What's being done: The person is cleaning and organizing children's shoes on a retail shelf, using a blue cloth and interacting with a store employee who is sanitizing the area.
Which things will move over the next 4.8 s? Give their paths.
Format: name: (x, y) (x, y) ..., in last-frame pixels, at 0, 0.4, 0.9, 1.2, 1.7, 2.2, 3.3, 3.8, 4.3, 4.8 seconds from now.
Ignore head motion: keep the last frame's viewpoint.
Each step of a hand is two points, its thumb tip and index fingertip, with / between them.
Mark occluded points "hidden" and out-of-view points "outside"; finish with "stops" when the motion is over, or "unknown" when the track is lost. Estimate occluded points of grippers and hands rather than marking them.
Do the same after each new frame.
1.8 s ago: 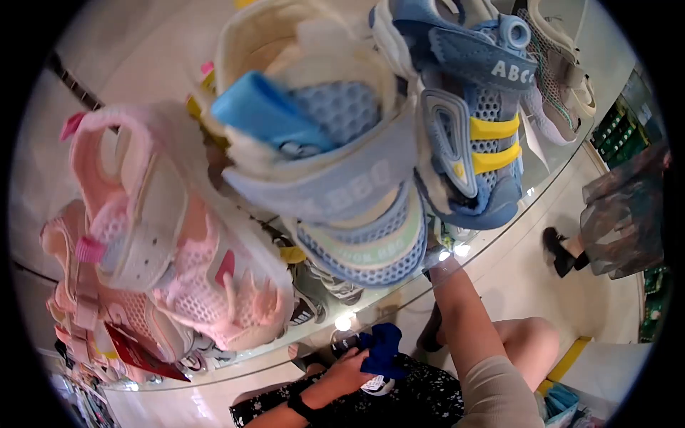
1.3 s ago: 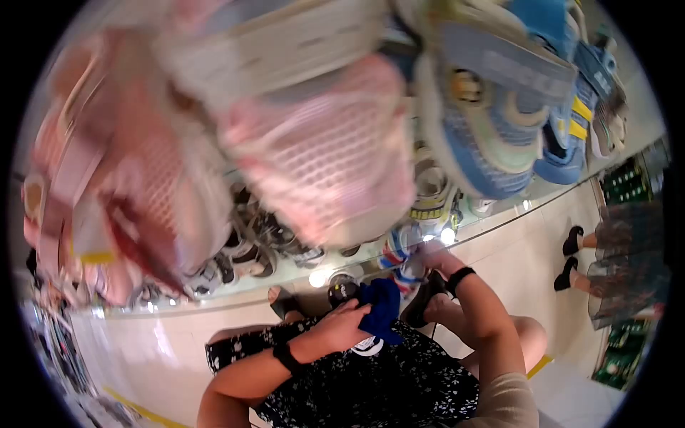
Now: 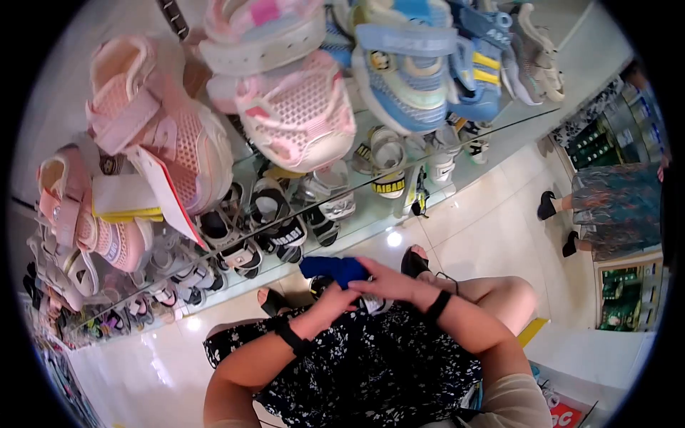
blue cloth: (336, 271) (376, 207) (378, 231) (378, 243) (379, 260) (435, 214) (445, 247) (403, 224) (411, 224) (429, 202)
black child's sandal with white label: (330, 289) (369, 296) (362, 281) (371, 274) (369, 281) (358, 289) (359, 263) (367, 254) (368, 255) (385, 247)
left hand: (362, 288)/(363, 283) (372, 295)/(363, 279) (366, 280)/(357, 270) (363, 274)/(358, 263) (365, 281)/(362, 266) (357, 288)/(358, 278) (359, 263)/(364, 258) (369, 262)/(373, 260) (365, 262)/(368, 261) (376, 246)/(381, 245)
right hand: (352, 286)/(348, 260) (386, 204)/(386, 195) (376, 180)/(374, 166) (372, 202)/(370, 190) (381, 252)/(377, 248) (439, 211)/(433, 209) (452, 237)/(451, 222) (405, 214)/(404, 205) (415, 212)/(410, 203) (415, 205)/(413, 194)

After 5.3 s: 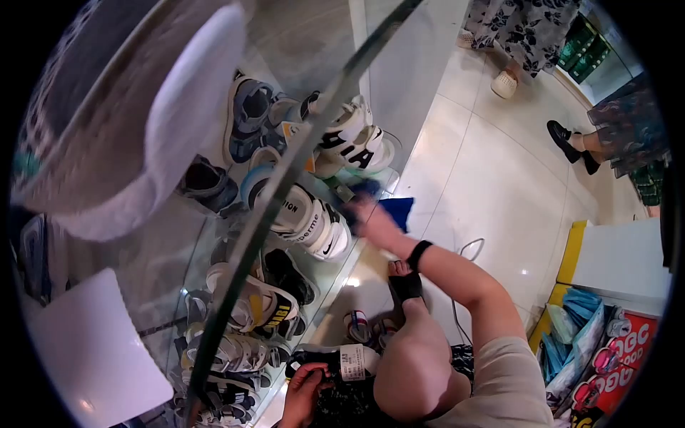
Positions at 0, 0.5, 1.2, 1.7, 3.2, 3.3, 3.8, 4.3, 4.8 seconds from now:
blue cloth: (390, 212) (363, 198) (371, 211) (375, 215) (368, 315) (358, 315) (336, 390) (324, 418) (325, 407)
black child's sandal with white label: (332, 363) (335, 354) (345, 348) (338, 348) (314, 394) (306, 396) (297, 401) (290, 403) (288, 400)
left hand: (317, 372)/(323, 366) (325, 363)/(331, 357) (335, 356)/(339, 351) (325, 353)/(332, 347) (306, 400)/(304, 383) (298, 402)/(295, 385) (325, 410)/(304, 387) (334, 421)/(321, 404) (332, 423)/(317, 409)
right hand: (360, 225)/(349, 205) (320, 180)/(325, 167) (388, 192)/(382, 184) (370, 185)/(372, 174) (366, 304)/(362, 292) (355, 305)/(355, 292) (337, 389)/(327, 377) (312, 427)/(292, 415) (333, 308)/(324, 302)

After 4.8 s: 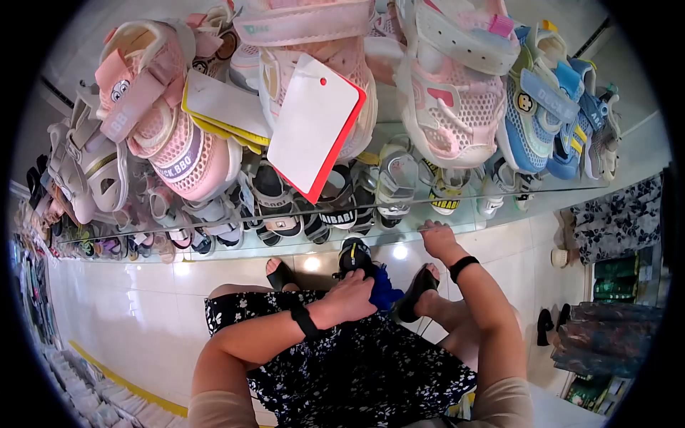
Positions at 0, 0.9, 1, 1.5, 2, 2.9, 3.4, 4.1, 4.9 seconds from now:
blue cloth: (383, 290) (387, 288) (386, 287) (385, 282) (387, 285) (392, 285) (390, 291) (397, 290) (399, 282)
left hand: (372, 307)/(366, 289) (375, 305)/(367, 289) (376, 303)/(367, 286) (373, 300)/(365, 284) (376, 304)/(368, 287) (380, 304)/(372, 288) (379, 306)/(373, 289) (387, 304)/(382, 286) (389, 295)/(385, 279)
right hand: (427, 240)/(422, 233) (414, 216)/(414, 209) (418, 215)/(419, 208) (400, 218)/(399, 211) (413, 225)/(415, 211) (433, 208)/(436, 198) (372, 264)/(375, 245) (416, 198)/(419, 188) (434, 203)/(439, 194)

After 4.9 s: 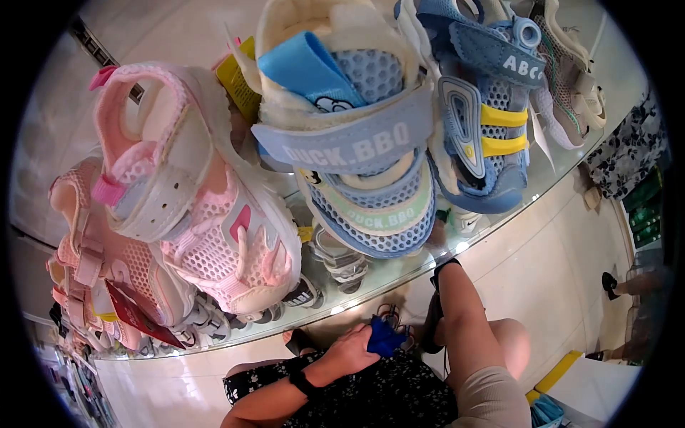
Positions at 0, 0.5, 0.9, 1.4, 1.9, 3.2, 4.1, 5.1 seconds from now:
blue cloth: (385, 337) (383, 329) (377, 334) (381, 330) (382, 325) (374, 332) (344, 330) (372, 326)
black child's sandal with white label: hidden hidden hidden hidden hidden (392, 245) (401, 257) (401, 257)
white sandal with red and blue straps: (409, 337) (409, 337) (409, 337) hidden hidden hidden (414, 352) (468, 226)
left hand: (377, 353)/(371, 337) (374, 353)/(369, 334) (373, 353)/(366, 330) (373, 353)/(369, 329) (376, 351)/(370, 330) (367, 356)/(362, 333) (336, 344)/(331, 326) (362, 344)/(354, 328)
right hand: (421, 227)/(424, 216) (439, 227)/(447, 223) (392, 228)/(401, 219) (437, 238)/(446, 233) (416, 232)/(425, 222) (392, 243)/(397, 224) (387, 337)/(392, 331) (455, 224)/(455, 219)

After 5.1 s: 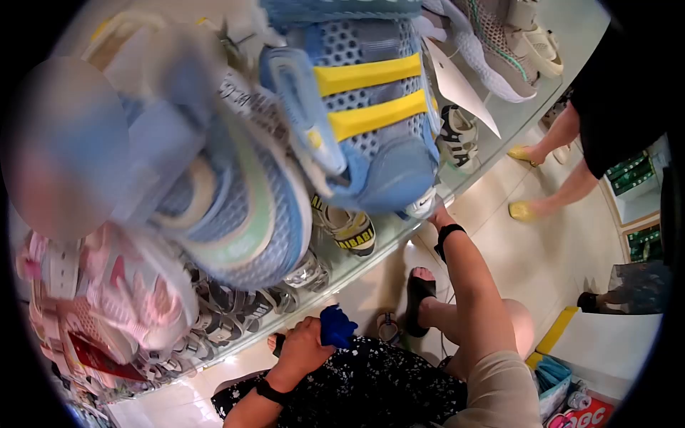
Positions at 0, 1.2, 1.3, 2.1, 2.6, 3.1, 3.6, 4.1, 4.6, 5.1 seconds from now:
blue cloth: (337, 326) (335, 319) (336, 320) (339, 327) (334, 330) (338, 322) (336, 325) (324, 340) (323, 341) (296, 396)
white sandal with red and blue straps: (389, 326) (387, 326) (385, 328) (374, 310) hidden hidden hidden (411, 209) stops
white sandal with red and blue straps: (422, 208) (383, 199) (383, 199) (383, 199) hidden hidden hidden hidden hidden hidden
left hand: (331, 346)/(319, 331) (327, 344)/(315, 331) (328, 343)/(316, 332) (331, 350)/(321, 336) (326, 353)/(319, 336) (330, 346)/(320, 331) (329, 348)/(320, 332) (323, 359)/(312, 342) (328, 356)/(319, 337) (282, 427)/(292, 400)
right hand: (413, 205)/(414, 200) (387, 344)/(387, 341) (386, 350)/(387, 343) (377, 318)/(380, 307) (404, 213)/(412, 203) (406, 213)/(414, 205) (408, 212)/(416, 197) (422, 227)/(423, 222) (469, 223)/(463, 206) (328, 377)/(323, 363)

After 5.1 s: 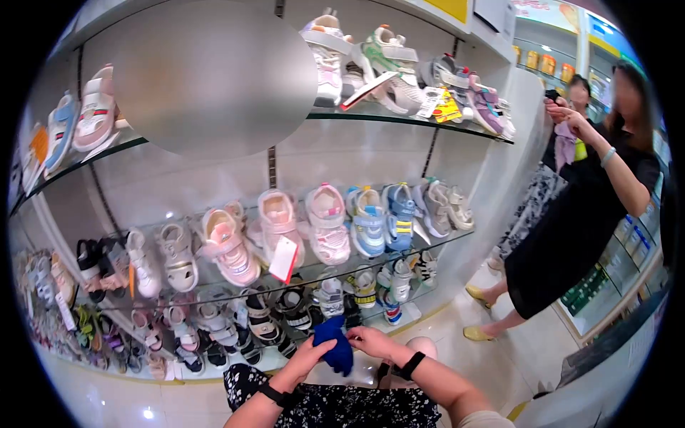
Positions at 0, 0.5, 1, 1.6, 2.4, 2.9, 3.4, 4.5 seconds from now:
blue cloth: (334, 343) (340, 360) (343, 349) (332, 351) (356, 334) (371, 355) (376, 339) (369, 349)
left hand: (335, 341)/(338, 335) (335, 351)/(338, 353) (304, 349)/(307, 353) (286, 342)/(285, 345) (358, 340)/(355, 332) (359, 349)/(357, 335) (362, 357)/(353, 335) (355, 358)/(356, 351)
right hand: (351, 342)/(348, 336) (355, 348)/(353, 348) (369, 334)/(370, 337) (379, 333)/(379, 335) (358, 351)/(359, 336) (373, 340)/(379, 318) (388, 335)/(383, 304) (382, 338)/(379, 311)

